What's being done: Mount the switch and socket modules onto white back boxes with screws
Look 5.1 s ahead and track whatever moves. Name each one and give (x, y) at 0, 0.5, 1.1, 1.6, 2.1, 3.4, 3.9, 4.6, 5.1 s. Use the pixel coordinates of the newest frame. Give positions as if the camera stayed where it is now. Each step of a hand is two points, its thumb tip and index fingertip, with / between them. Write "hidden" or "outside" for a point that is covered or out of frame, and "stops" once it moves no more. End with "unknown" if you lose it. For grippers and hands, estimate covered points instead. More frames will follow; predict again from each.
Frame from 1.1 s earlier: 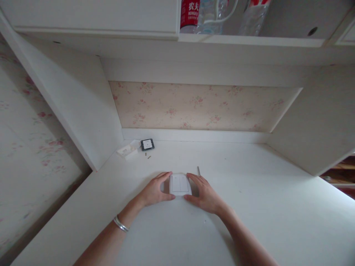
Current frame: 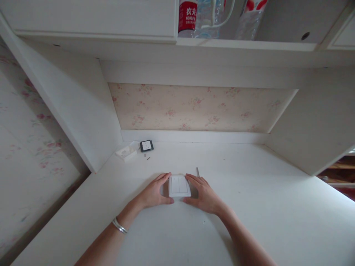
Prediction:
white switch with back box: (179, 186) (179, 187) (182, 182) (196, 184) (204, 182) hidden (248, 161) stops
left hand: (172, 203)/(172, 173) (171, 205)/(169, 172) (174, 199)/(170, 168) (188, 201)/(180, 169) (192, 205)/(184, 174) (190, 198)/(189, 183) (189, 198)/(189, 182) (164, 175)/(166, 173) (134, 154)/(133, 152)
right hand: (186, 201)/(185, 177) (187, 204)/(189, 173) (187, 198)/(191, 170) (209, 188)/(204, 176) (216, 185)/(209, 173) unknown

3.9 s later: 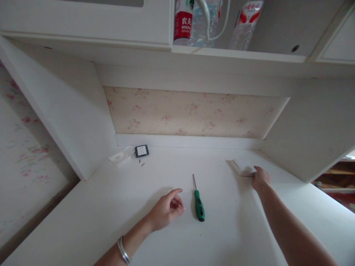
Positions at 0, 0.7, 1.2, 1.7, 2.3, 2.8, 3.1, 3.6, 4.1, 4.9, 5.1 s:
white open back box: (120, 159) (120, 159) (125, 158) (119, 161) (167, 187) (169, 189) (169, 190) (169, 194) stops
socket module with dark frame: (141, 151) (141, 151) (141, 151) (141, 151) (141, 151) (141, 151) (141, 151) (141, 151) (142, 150) (166, 171) (169, 174)
left hand: (184, 209)/(184, 191) (158, 183)/(161, 181) (127, 160)/(127, 158) (116, 167)/(118, 166) (161, 198)/(166, 198) (159, 198)/(166, 193) (155, 197)/(165, 189) (151, 181)/(154, 177) (140, 150)/(140, 150) (159, 176)/(159, 173) (162, 178)/(162, 174)
right hand: (253, 165)/(254, 166) (238, 185)/(237, 184) (219, 192)/(229, 204) (215, 195)/(227, 206) (213, 196)/(223, 208) (212, 195)/(222, 209) (212, 196)/(222, 209) (215, 195)/(224, 211) (216, 193)/(224, 208) (188, 172)/(186, 176) (183, 181)/(180, 176)

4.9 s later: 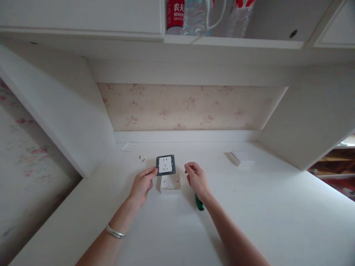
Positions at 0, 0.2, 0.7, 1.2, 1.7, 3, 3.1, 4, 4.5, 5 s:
white open back box: (170, 184) (170, 184) (170, 184) (170, 184) (170, 184) (172, 190) (172, 190) (174, 190) (175, 193) (175, 193)
socket module with dark frame: (165, 165) (169, 167) (171, 170) (171, 176) (171, 180) (173, 179) (173, 178) (173, 179) stops
left hand: (159, 170)/(159, 167) (162, 172)/(162, 168) (163, 174)/(163, 170) (164, 179)/(167, 179) (164, 181)/(165, 188) (167, 187)/(169, 179) (167, 187)/(169, 179) (167, 188)/(170, 180) (168, 191)/(169, 181) (142, 157)/(140, 158)
right hand: (187, 165)/(185, 169) (182, 174)/(179, 169) (181, 177)/(178, 170) (181, 181)/(179, 185) (180, 186)/(181, 193) (182, 188)/(178, 180) (182, 187)/(179, 180) (183, 182)/(178, 179) (187, 180)/(183, 179) (202, 181)/(201, 178)

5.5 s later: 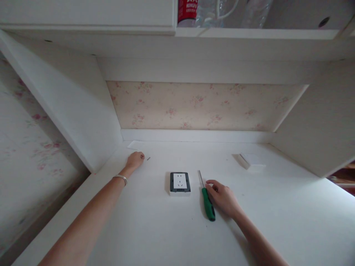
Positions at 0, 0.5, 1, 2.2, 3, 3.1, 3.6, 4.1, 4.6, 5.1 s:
small metal screw: (152, 160) (160, 165) (173, 177) (172, 176) (172, 179) (172, 179) (172, 180) stops
left hand: (142, 158)/(144, 158) (161, 166)/(162, 163) (172, 178)/(174, 175) (171, 179)/(173, 173) (172, 179)/(175, 179) (170, 179)/(175, 179) (171, 180)/(174, 180) (165, 180)/(175, 177) (165, 182)/(176, 181) (174, 197)/(171, 170)
right hand: (208, 184)/(205, 184) (208, 184)/(205, 185) (207, 184)/(205, 187) (207, 185)/(205, 188) (207, 186)/(205, 188) (207, 186)/(205, 188) (207, 186)/(205, 189) (207, 187)/(204, 188) (207, 187)/(205, 189) (202, 209)/(201, 189)

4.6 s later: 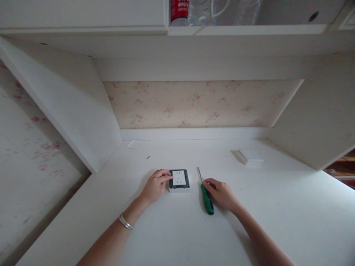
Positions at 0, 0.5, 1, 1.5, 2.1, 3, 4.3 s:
green-handled screwdriver: (205, 191) (205, 193) (220, 171) (178, 156) (178, 158) (176, 160) (160, 163)
left hand: (164, 179)/(175, 178) (173, 193)/(170, 167) (173, 191)/(171, 168) (174, 191)/(173, 170) (175, 191)/(173, 169) (174, 193)/(172, 171) (174, 192)/(171, 172)
right hand: (206, 182)/(203, 185) (200, 203)/(200, 185) (227, 164)/(235, 155) (181, 142)/(182, 139) (178, 147)/(179, 142) (175, 149)/(176, 144) (157, 159)/(154, 153)

